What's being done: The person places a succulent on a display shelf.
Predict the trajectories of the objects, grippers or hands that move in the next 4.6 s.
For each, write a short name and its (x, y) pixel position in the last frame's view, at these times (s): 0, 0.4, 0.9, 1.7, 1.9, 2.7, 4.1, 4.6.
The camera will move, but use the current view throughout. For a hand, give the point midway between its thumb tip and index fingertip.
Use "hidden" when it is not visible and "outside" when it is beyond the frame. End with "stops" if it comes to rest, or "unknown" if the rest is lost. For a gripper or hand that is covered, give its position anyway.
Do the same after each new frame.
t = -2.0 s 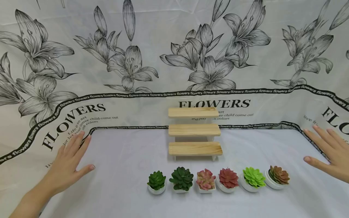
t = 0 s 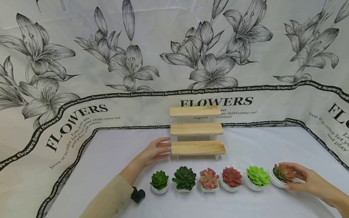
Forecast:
brown-green succulent in round white pot: (282, 176) (282, 176) (284, 163) (261, 126) (250, 122) (205, 106) (184, 104) (184, 105)
right hand: (284, 171) (283, 172) (286, 160) (267, 126) (254, 120) (210, 106) (191, 103) (204, 105)

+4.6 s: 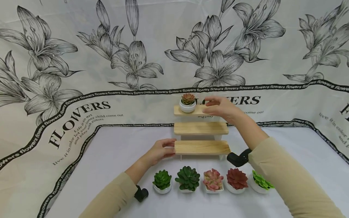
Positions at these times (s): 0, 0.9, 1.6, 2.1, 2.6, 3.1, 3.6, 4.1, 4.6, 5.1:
lime green succulent in round white pot: (260, 182) (260, 182) (260, 182) (260, 182) (260, 182) (264, 182) (264, 181) (264, 178) (269, 160) (267, 133)
right hand: (209, 104) (252, 128) (271, 159) (270, 170) (268, 174) (267, 176) (266, 178) (266, 175) (273, 158) (269, 134)

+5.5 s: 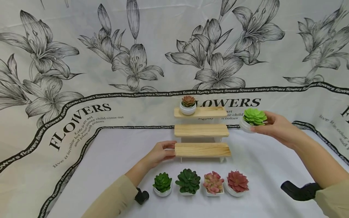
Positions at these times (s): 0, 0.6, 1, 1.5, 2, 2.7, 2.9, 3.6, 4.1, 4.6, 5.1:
lime green succulent in round white pot: (253, 120) (233, 109) (220, 105) (211, 104) stops
right hand: (255, 121) (236, 110) (223, 105) (216, 104) (218, 104) (236, 112) (240, 119) (247, 152) (247, 169) (243, 178) (241, 182)

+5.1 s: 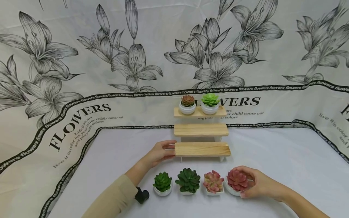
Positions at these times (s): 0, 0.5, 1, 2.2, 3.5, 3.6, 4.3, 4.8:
dark red succulent in round white pot: (237, 182) (238, 181) (240, 167) (213, 133) (191, 124) stops
right hand: (240, 181) (242, 180) (244, 165) (217, 132) (196, 124) (196, 124) (195, 123) (202, 124)

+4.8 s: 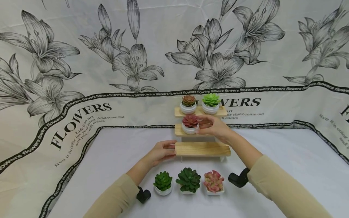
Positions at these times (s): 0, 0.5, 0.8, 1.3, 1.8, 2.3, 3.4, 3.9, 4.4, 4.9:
pink succulent in square white pot: (214, 182) (214, 182) (214, 182) (214, 182) (214, 182) (214, 182) (214, 183) (214, 183) (215, 180) (219, 171)
right hand: (202, 124) (215, 135) (221, 144) (228, 159) (229, 171) (226, 177) (221, 183) (220, 183) (222, 180) (226, 170)

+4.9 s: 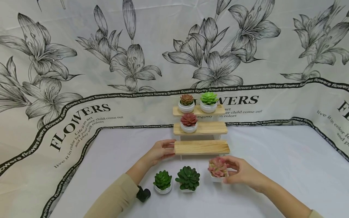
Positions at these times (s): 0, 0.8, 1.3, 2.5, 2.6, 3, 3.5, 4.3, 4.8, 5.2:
pink succulent in square white pot: (218, 169) (223, 157) (225, 146) (213, 123) stops
right hand: (225, 168) (230, 156) (232, 145) (218, 123) (218, 123) (221, 120) (223, 121) (236, 124) (233, 136) (227, 149)

